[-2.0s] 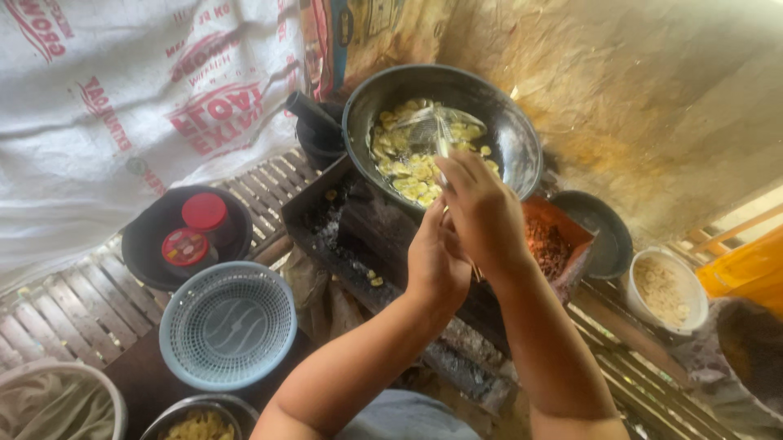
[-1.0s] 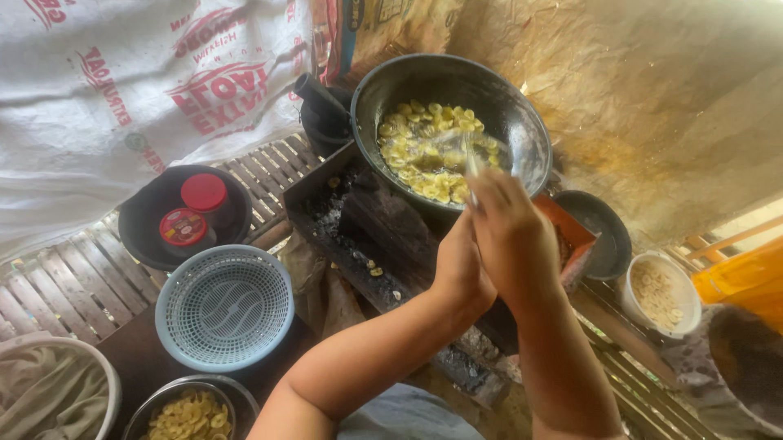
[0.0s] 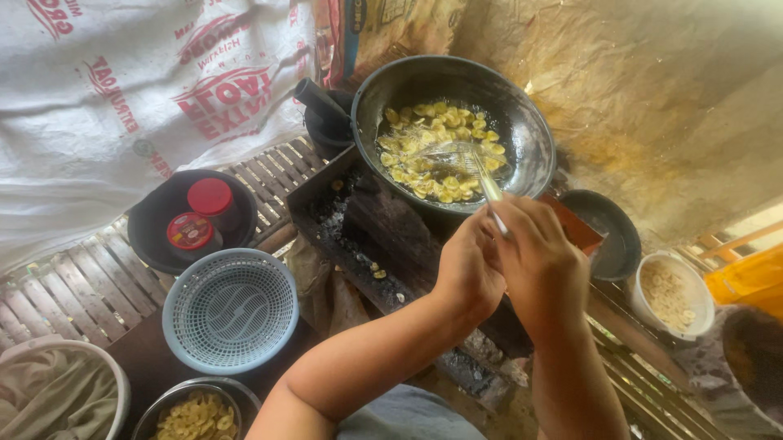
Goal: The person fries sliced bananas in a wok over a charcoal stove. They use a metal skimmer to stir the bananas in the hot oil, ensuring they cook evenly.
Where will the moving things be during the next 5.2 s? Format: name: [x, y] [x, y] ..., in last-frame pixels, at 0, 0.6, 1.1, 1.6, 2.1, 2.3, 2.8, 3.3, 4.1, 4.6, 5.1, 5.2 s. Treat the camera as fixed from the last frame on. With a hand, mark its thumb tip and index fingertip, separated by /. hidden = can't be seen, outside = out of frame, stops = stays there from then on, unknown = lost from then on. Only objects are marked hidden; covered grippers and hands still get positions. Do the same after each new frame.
metal wire skimmer with pale handle: [465, 158] [507, 128] [462, 87] [460, 137] [474, 130] [470, 153] [478, 104] [440, 118] [482, 139] [465, 130] [472, 129] [474, 143]
left hand: [483, 207]/[505, 202] [485, 208]/[505, 194] [468, 178]/[484, 158] [477, 191]/[496, 179] [483, 196]/[508, 183] [486, 193]/[507, 178] [478, 169]/[499, 156] [448, 156]/[474, 151] [464, 206]/[497, 202] [457, 204]/[491, 197] [468, 210]/[503, 202] [470, 206]/[502, 203]
right hand: [497, 215]/[501, 195] [526, 168]/[537, 158] [493, 104]/[502, 97] [475, 179]/[475, 150] [494, 173]/[499, 145] [500, 186]/[503, 159] [502, 115]/[511, 104] [457, 156]/[464, 135] [486, 191]/[494, 172] [468, 208]/[468, 185] [490, 200]/[490, 174] [491, 204]/[491, 180]

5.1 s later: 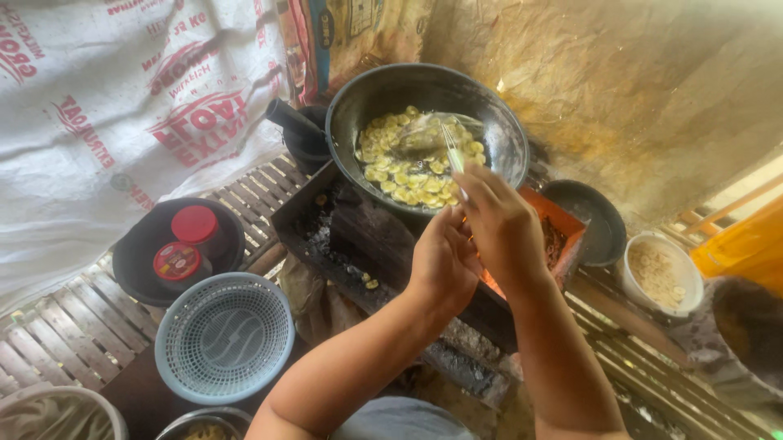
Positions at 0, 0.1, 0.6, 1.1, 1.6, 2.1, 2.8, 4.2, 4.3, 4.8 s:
metal wire skimmer with pale handle: [440, 134] [443, 148] [456, 124] [428, 100] [444, 132] [440, 139] [454, 135] [437, 90] [423, 102] [452, 134]
left hand: [447, 213]/[481, 203] [449, 209]/[479, 204] [448, 207]/[483, 191] [411, 175]/[437, 159] [437, 187]/[464, 177] [455, 191]/[482, 180] [466, 201]/[491, 193] [462, 193]/[478, 176] [460, 194]/[479, 176] [471, 209]/[491, 200]
right hand: [464, 202]/[461, 177] [466, 206]/[463, 182] [489, 180]/[495, 163] [465, 104]/[471, 96] [448, 162]/[452, 144] [460, 175]/[464, 150] [475, 182]/[479, 162] [462, 103]/[466, 91] [452, 124]/[454, 108] [469, 188]/[473, 166]

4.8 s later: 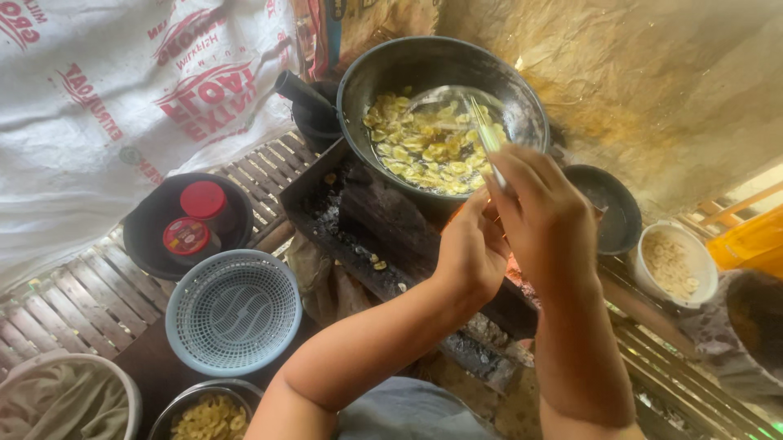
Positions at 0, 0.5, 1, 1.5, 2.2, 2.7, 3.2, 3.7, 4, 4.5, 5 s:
metal wire skimmer with pale handle: [467, 112] [447, 140] [455, 117] [472, 113] [469, 91] [454, 121] [449, 134] [492, 101] [470, 99] [448, 101] [464, 130]
left hand: [482, 193]/[503, 184] [484, 201]/[500, 186] [477, 197]/[500, 182] [479, 207]/[496, 182] [478, 188]/[489, 160] [468, 200]/[481, 172] [477, 198]/[489, 173] [496, 200]/[509, 177] [481, 181]/[493, 155] [466, 186]/[484, 160] [486, 203]/[505, 194]
right hand: [483, 171]/[489, 146] [482, 188]/[489, 165] [486, 190]/[493, 168] [497, 183]/[507, 168] [494, 129]/[502, 119] [490, 199]/[493, 176] [482, 199]/[485, 172] [535, 165]/[546, 155] [500, 129]/[506, 116] [485, 159]/[488, 136] [493, 192]/[499, 167]

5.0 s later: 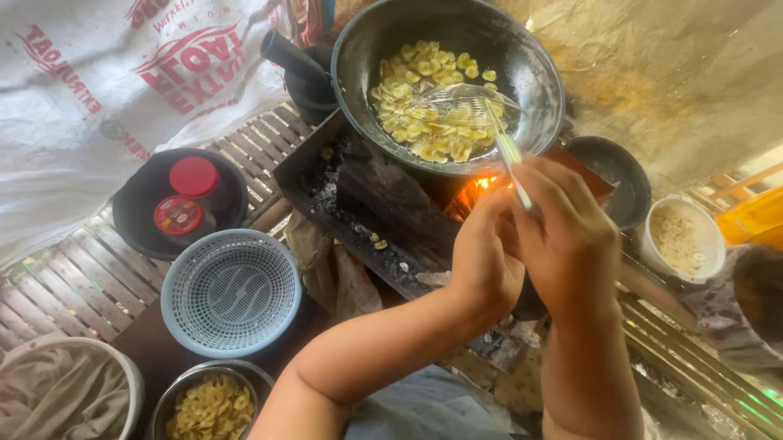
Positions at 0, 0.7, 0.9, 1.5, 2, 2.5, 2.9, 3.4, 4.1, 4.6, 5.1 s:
metal wire skimmer with pale handle: [480, 109] [468, 113] [490, 74] [464, 98] [455, 86] [481, 104] [523, 50] [483, 27] [479, 97] [479, 95] [502, 80]
left hand: [499, 189]/[522, 179] [501, 196]/[528, 185] [500, 180]/[524, 168] [480, 172]/[509, 154] [499, 203]/[526, 190] [510, 208]/[535, 197] [517, 198]/[546, 177] [487, 179]/[509, 150] [488, 179]/[520, 161] [502, 186]/[531, 176] [505, 187]/[531, 164]
right hand: [510, 179]/[520, 152] [510, 189]/[519, 162] [527, 140]/[540, 123] [494, 160]/[500, 134] [504, 167]/[506, 140] [530, 178]/[529, 150] [569, 131]/[583, 118] [520, 88]/[530, 72] [509, 186]/[522, 156] [523, 169]/[525, 137] [542, 148]/[556, 131]

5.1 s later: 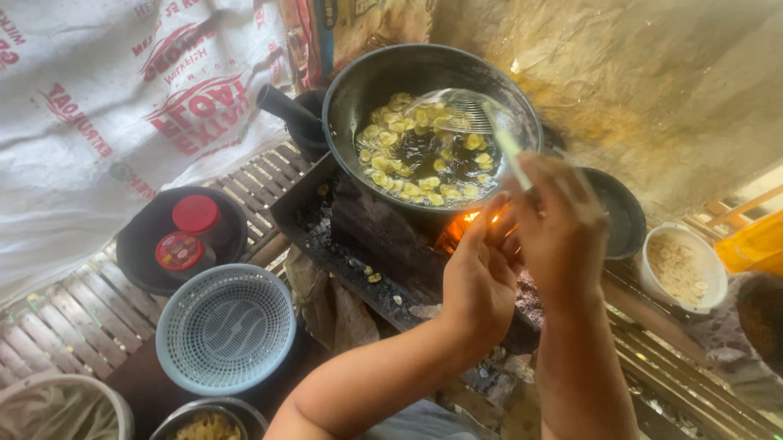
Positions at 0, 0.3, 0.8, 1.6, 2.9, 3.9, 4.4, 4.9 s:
metal wire skimmer with pale handle: [475, 115] [486, 97] [433, 115] [455, 140] [437, 140] [455, 134] [510, 82] [451, 72]
left hand: [485, 213]/[509, 190] [480, 208]/[503, 182] [463, 208]/[490, 181] [478, 220]/[506, 195] [456, 213]/[484, 192] [477, 230]/[505, 207] [487, 226]/[513, 205] [462, 211]/[484, 183]
right hand: [515, 176]/[527, 161] [496, 142]/[508, 123] [468, 172]/[472, 147] [499, 206]/[507, 182] [463, 204]/[461, 179] [499, 217]/[498, 187] [548, 137]/[558, 128] [488, 110]/[495, 94]

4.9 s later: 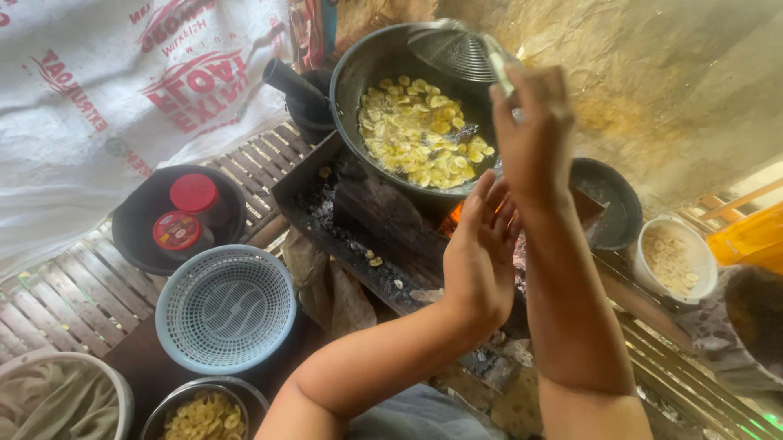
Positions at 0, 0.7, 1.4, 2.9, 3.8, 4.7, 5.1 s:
metal wire skimmer with pale handle: [465, 54] [463, 127] [470, 79] [502, 132] [461, 54] [434, 108] [458, 112]
left hand: [473, 195]/[494, 168] [478, 209]/[506, 189] [489, 212]/[521, 190] [507, 226]/[527, 198] [478, 192]/[490, 164] [457, 185]/[497, 168] [479, 206]/[509, 195]
right hand: [500, 94]/[509, 78] [505, 191]/[512, 166] [499, 156]/[509, 137] [537, 208]/[542, 184] [494, 92]/[502, 79] [472, 179]/[475, 153] [494, 186]/[496, 158]

